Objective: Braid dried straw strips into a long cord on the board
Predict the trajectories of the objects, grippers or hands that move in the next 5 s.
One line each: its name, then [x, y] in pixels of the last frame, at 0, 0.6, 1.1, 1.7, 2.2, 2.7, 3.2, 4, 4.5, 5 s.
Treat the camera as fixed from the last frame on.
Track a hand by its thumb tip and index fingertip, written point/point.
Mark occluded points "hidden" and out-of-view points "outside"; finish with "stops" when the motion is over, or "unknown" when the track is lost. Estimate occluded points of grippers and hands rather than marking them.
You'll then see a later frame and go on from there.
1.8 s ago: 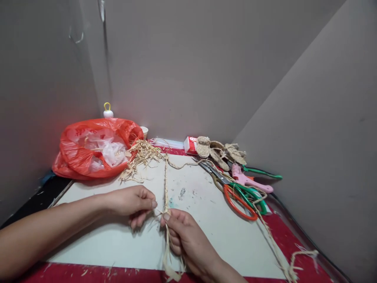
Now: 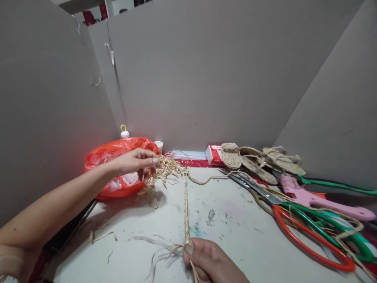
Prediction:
long dried straw strip: hidden hidden [146, 189] [154, 233] [173, 253] [168, 276] outside outside outside outside
left hand: [160, 162]/[159, 168] [157, 200]/[157, 203] [160, 170]/[161, 179] [162, 206]/[163, 218] [174, 254]/[185, 258] unknown

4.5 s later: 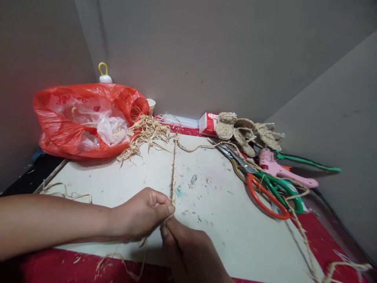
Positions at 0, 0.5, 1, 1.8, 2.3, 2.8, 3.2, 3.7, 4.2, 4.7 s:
long dried straw strip: [141, 267] [144, 270] [138, 279] [142, 268] [146, 238] [192, 225] [191, 234] [195, 242] [195, 242] hidden
short curled straw strip: hidden hidden hidden hidden hidden hidden [190, 192] [194, 192] [195, 193] [193, 206]
left hand: [180, 210]/[168, 223] [182, 215]/[175, 221] [181, 206]/[176, 216] [177, 198]/[174, 209] [180, 204]/[176, 214] [178, 208]/[175, 218] [180, 211]/[173, 222] [178, 212]/[171, 223] [179, 212]/[170, 222] [179, 213]/[171, 226]
right hand: [164, 230]/[163, 244] [166, 235]/[160, 235] [159, 245]/[170, 263] [155, 255]/[148, 253] [137, 259]/[143, 270] unknown

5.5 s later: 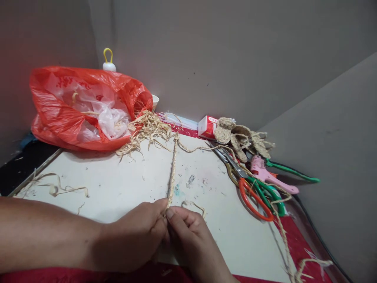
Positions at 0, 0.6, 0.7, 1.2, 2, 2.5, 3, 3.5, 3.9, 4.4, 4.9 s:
short curled straw strip: [195, 205] [195, 205] [195, 205] [195, 205] [195, 205] [195, 205] [195, 205] [200, 234] [202, 185] hidden hidden
left hand: [170, 217]/[173, 229] [168, 197]/[173, 195] [170, 208]/[170, 219] [175, 211]/[170, 229] [179, 214]/[170, 231] [181, 208]/[172, 232] [181, 216]/[176, 230] [179, 216]/[176, 229] [178, 217]/[174, 229] [182, 218]/[177, 230] [175, 201]/[163, 213]
right hand: [165, 208]/[167, 236] [169, 210]/[163, 223] [169, 210]/[164, 224] [170, 214]/[167, 231] [168, 222]/[172, 249] [165, 227]/[165, 236] [203, 248]/[192, 236] [197, 233]/[199, 248] [202, 187]/[195, 179] [168, 208]/[175, 230] [174, 207]/[191, 226]

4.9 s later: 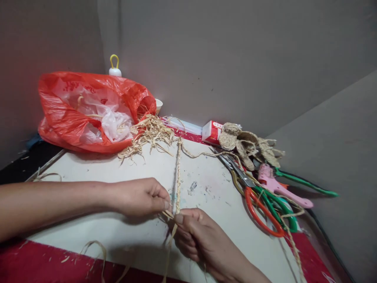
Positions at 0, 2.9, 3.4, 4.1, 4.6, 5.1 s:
left hand: [174, 208]/[161, 220] outside unknown
right hand: [173, 214]/[190, 237] [174, 221]/[192, 238] [173, 216]/[190, 237] [173, 221]/[191, 238] [176, 213]/[188, 238] [162, 216]/[174, 241]

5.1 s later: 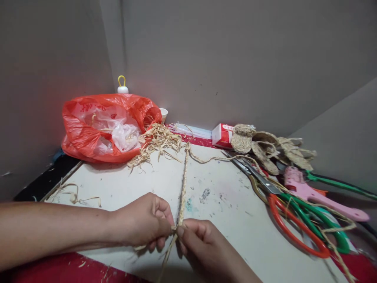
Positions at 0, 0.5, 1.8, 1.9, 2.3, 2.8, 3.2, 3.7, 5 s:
left hand: [169, 233]/[174, 232] [181, 238]/[175, 230] [177, 244]/[177, 248] [181, 244]/[177, 248] [185, 238]/[174, 244] [178, 241]/[177, 236] [175, 235]/[167, 245] [183, 234]/[171, 246] [183, 237]/[178, 255]
right hand: [173, 225]/[186, 252] [172, 223]/[184, 257] [174, 226]/[179, 254] [175, 226]/[182, 254] [174, 233]/[182, 254] [175, 228]/[180, 250] [175, 231]/[181, 252] [175, 239]/[181, 259] [203, 264]/[186, 249]

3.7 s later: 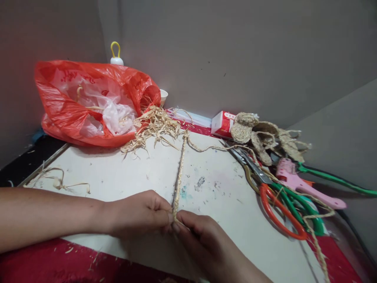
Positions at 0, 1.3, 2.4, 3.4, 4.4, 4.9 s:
left hand: [177, 221]/[163, 233] [177, 226]/[171, 242] [164, 232]/[165, 248] [177, 228]/[170, 244] [180, 231]/[167, 242] [186, 233]/[175, 244]
right hand: [168, 227]/[172, 244] [198, 255]/[180, 238] [168, 216]/[172, 242] [171, 228]/[173, 245] [170, 242]/[181, 272] [161, 276]/outside

